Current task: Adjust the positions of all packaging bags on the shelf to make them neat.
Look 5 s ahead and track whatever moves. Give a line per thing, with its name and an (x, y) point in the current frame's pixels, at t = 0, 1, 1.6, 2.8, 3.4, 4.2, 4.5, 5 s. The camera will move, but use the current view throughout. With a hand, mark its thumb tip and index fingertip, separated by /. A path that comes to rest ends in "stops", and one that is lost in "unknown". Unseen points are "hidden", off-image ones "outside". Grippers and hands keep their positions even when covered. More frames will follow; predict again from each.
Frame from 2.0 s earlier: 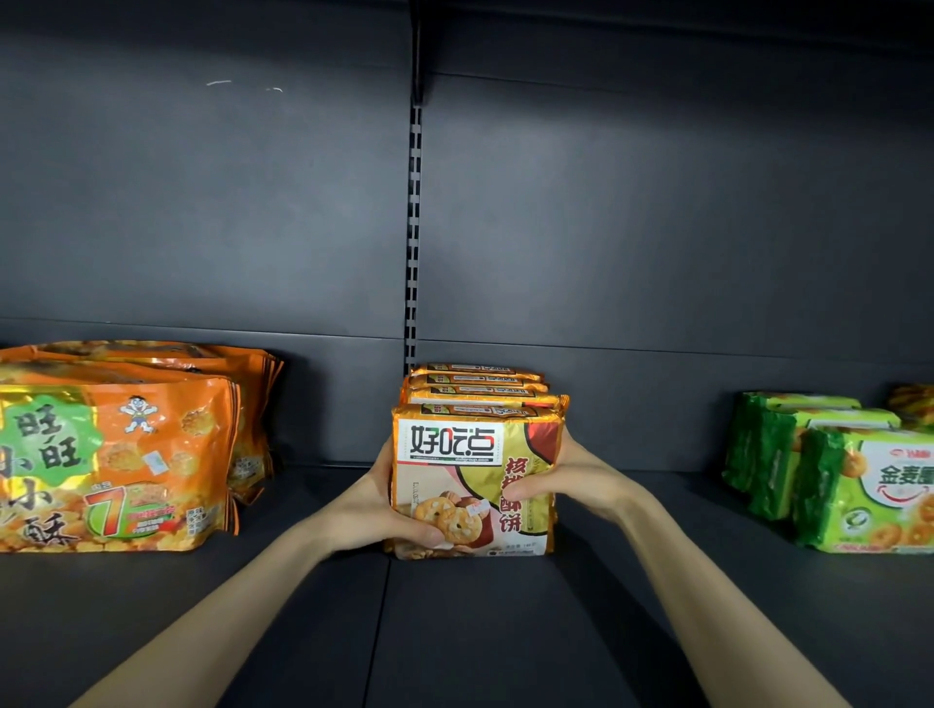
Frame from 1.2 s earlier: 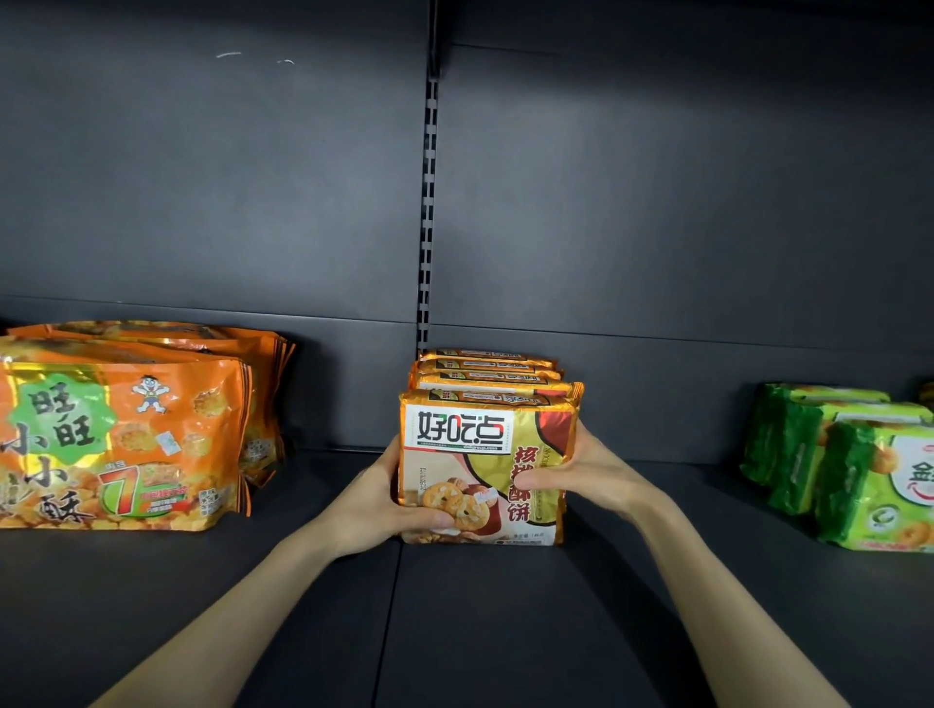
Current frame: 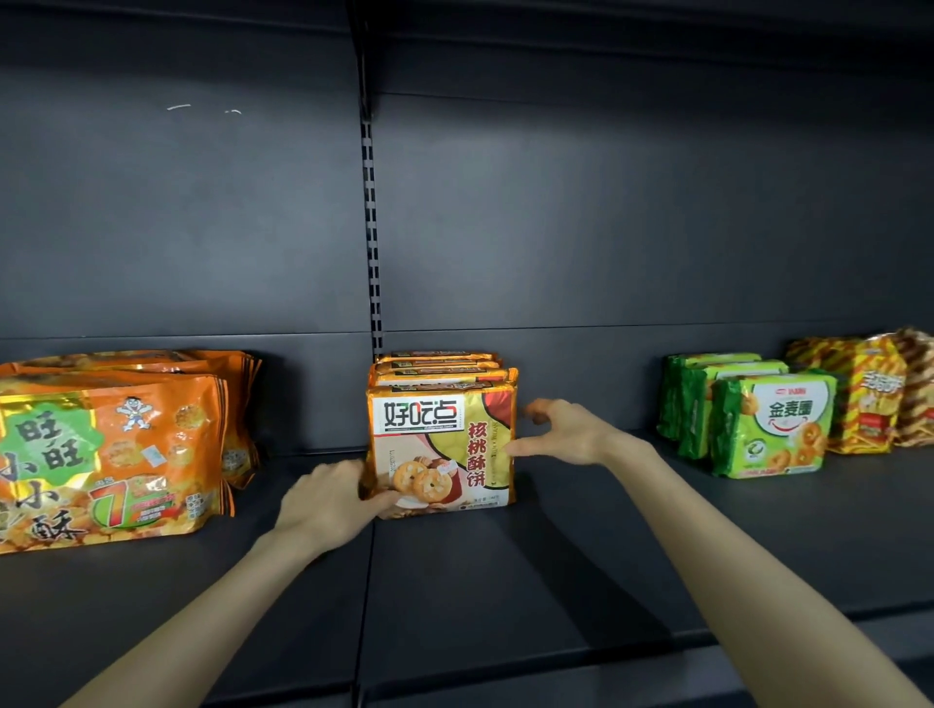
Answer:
row of green ring biscuit packs: (759, 419) (759, 419) (760, 419) (745, 419) (729, 421) (622, 426) stops
left hand: (401, 487)/(374, 478) (774, 440)/(719, 391) (768, 437)/(698, 379) (751, 472)/(687, 393) (737, 475)/(687, 416) (630, 481)/(577, 415) (605, 480)/(567, 412) (612, 477)/(577, 418)
right hand: (501, 445)/(516, 407) (831, 406)/(812, 367) (808, 401)/(799, 352) (801, 432)/(781, 352) (782, 435)/(750, 354) (658, 441)/(642, 361) (646, 441)/(635, 360) (650, 440)/(642, 363)

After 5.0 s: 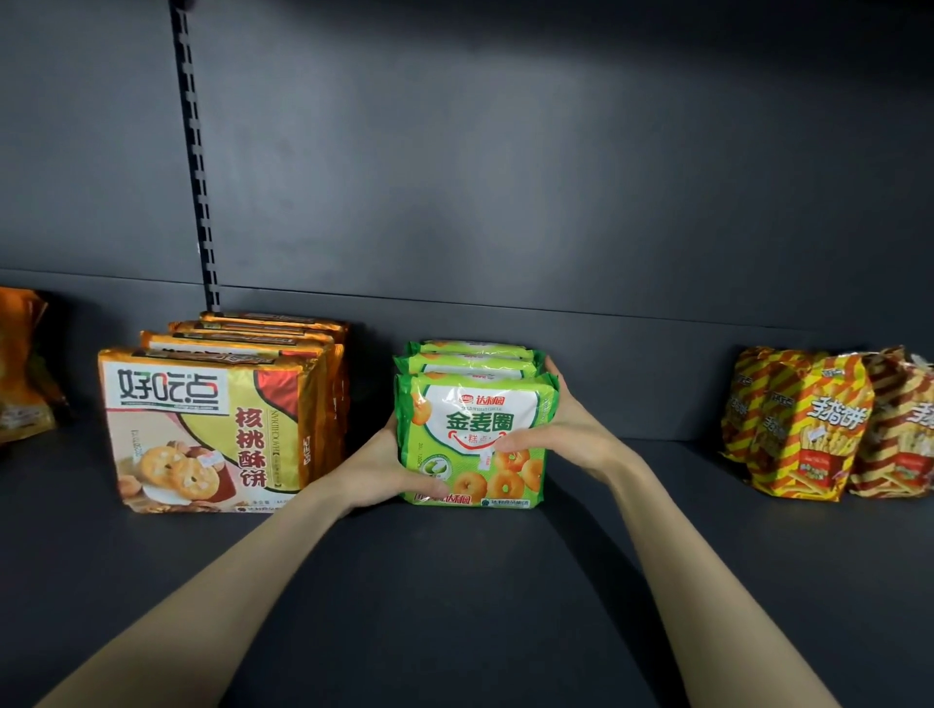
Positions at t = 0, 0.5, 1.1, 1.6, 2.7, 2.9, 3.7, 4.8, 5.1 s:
row of green ring biscuit packs: (474, 431) (477, 433) (457, 431) (459, 433) (457, 430) (455, 430) (424, 429) stops
left hand: (447, 494)/(437, 415) (447, 496)/(436, 417) (429, 495)/(420, 417) (433, 490)/(421, 422) (434, 486)/(411, 436) (409, 474)/(385, 462) (708, 415)/(676, 361) (827, 482)/(751, 398) (801, 479)/(754, 406)
right hand: (500, 454)/(528, 356) (499, 453)/(501, 384) (476, 449)/(484, 387) (475, 447)/(481, 388) (478, 457)/(493, 393) (504, 461)/(521, 400) (777, 415)/(770, 366) (837, 406)/(826, 361) (820, 407)/(806, 362)

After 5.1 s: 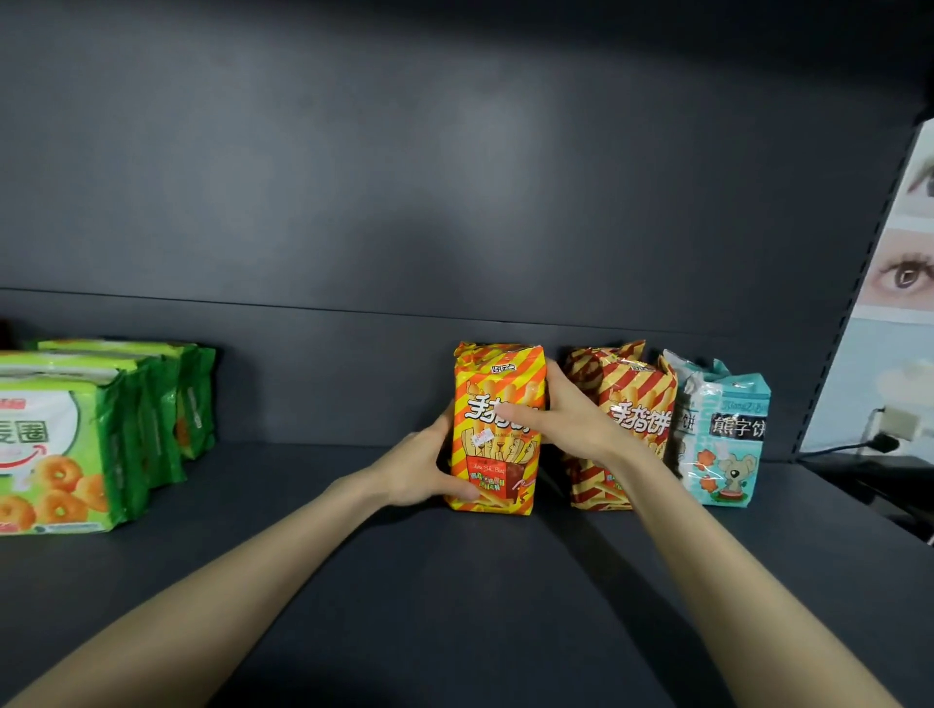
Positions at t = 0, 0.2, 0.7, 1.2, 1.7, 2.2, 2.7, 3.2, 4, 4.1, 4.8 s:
yellow striped finger biscuit bags: (496, 428) (461, 427) (345, 418) (292, 417) (290, 417) (264, 417) (269, 416) (265, 416) stops
left hand: (483, 490)/(472, 409) (449, 483)/(442, 408) (330, 476)/(331, 400) (276, 476)/(280, 405) (271, 483)/(272, 413) (254, 479)/(256, 422) (259, 476)/(259, 421) (253, 477)/(253, 423) (218, 486)/(226, 462) (253, 475)/(260, 443) (578, 441)/(551, 378)
right hand: (493, 408)/(515, 358) (456, 420)/(481, 358) (336, 417)/(372, 350) (278, 412)/(324, 352) (276, 431)/(316, 375) (249, 428)/(289, 377) (260, 422)/(290, 379) (256, 423)/(292, 379) (331, 444)/(361, 402) (363, 439)/(389, 398) (673, 415)/(673, 365)

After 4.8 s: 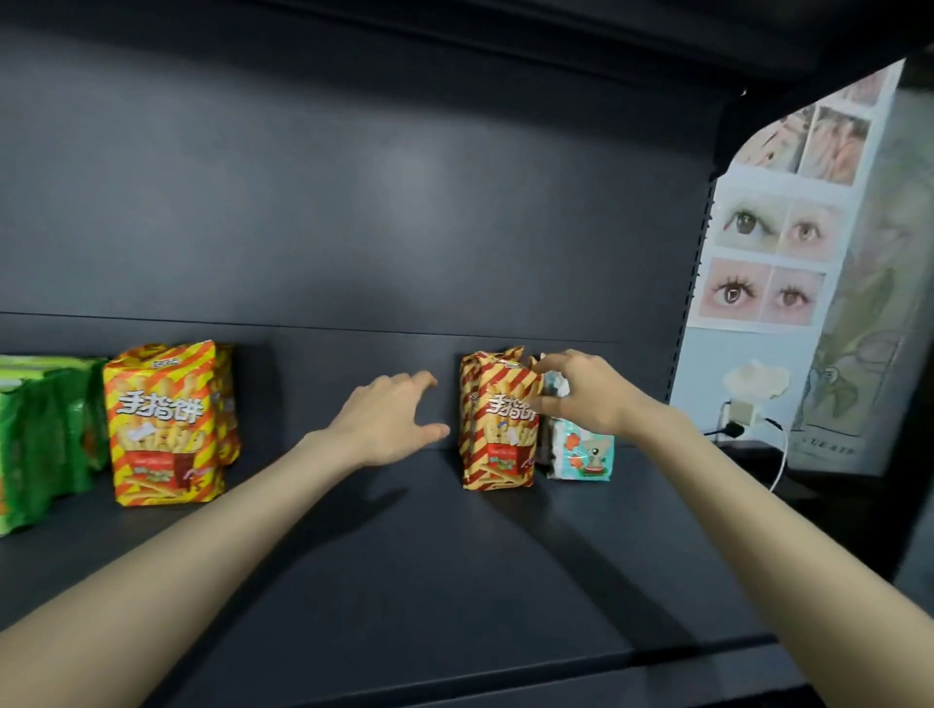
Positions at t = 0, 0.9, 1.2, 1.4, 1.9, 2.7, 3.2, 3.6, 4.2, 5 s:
dark red striped finger biscuit bags: (499, 420) (505, 419) (502, 421) (501, 422) (477, 419) (326, 420) (327, 420) (309, 421) stops
left hand: (453, 421)/(435, 374) (506, 444)/(466, 375) (506, 452)/(469, 379) (503, 455)/(473, 382) (476, 451)/(464, 395) (313, 454)/(305, 387) (311, 451)/(298, 408) (291, 455)/(280, 410) (293, 471)/(280, 417) (286, 479)/(284, 434)
right hand: (526, 397)/(531, 360) (520, 393)/(522, 337) (517, 398)/(513, 347) (513, 397)/(509, 348) (484, 393)/(478, 353) (320, 393)/(355, 335) (315, 388)/(335, 369) (289, 420)/(312, 380) (291, 417)/(317, 379) (293, 409)/(311, 374)

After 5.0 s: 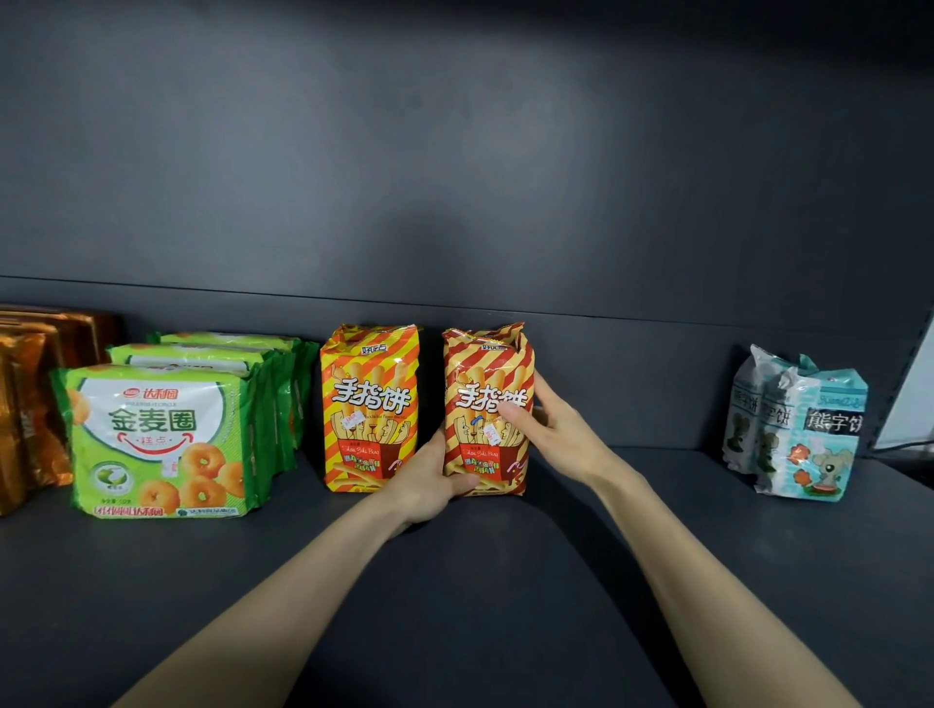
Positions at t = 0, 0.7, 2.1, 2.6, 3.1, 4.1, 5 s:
left hand: (481, 475)/(466, 424) (510, 454)/(464, 381) (497, 476)/(474, 427) (514, 454)/(473, 380) (508, 452)/(470, 382) (508, 454)/(481, 412) (505, 454)/(478, 413)
right hand: (497, 403)/(504, 363) (514, 386)/(517, 346) (501, 403)/(508, 374) (502, 394)/(527, 340) (497, 395)/(520, 335) (505, 383)/(525, 347) (498, 382)/(515, 347)

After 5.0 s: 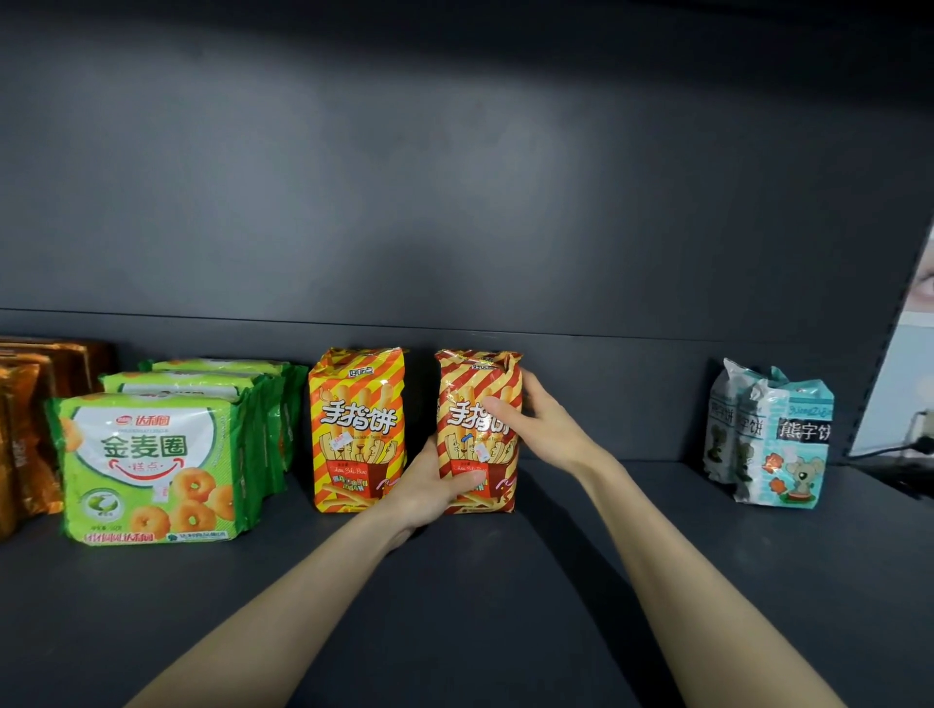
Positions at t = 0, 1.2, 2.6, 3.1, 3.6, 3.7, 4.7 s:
teal bear biscuit bags: (775, 438) (775, 438) (781, 439) (768, 434) (718, 436) (693, 436) (594, 430)
left hand: (490, 470)/(464, 431) (490, 441)/(474, 411) (796, 490)/(721, 405) (773, 486)/(731, 408) (723, 481)/(688, 407) (697, 480)/(665, 406) (593, 484)/(568, 423)
right hand: (482, 400)/(499, 366) (565, 405)/(571, 368) (816, 445)/(788, 375) (799, 444)/(775, 364) (749, 443)/(727, 379) (721, 444)/(702, 380) (614, 438)/(609, 390)

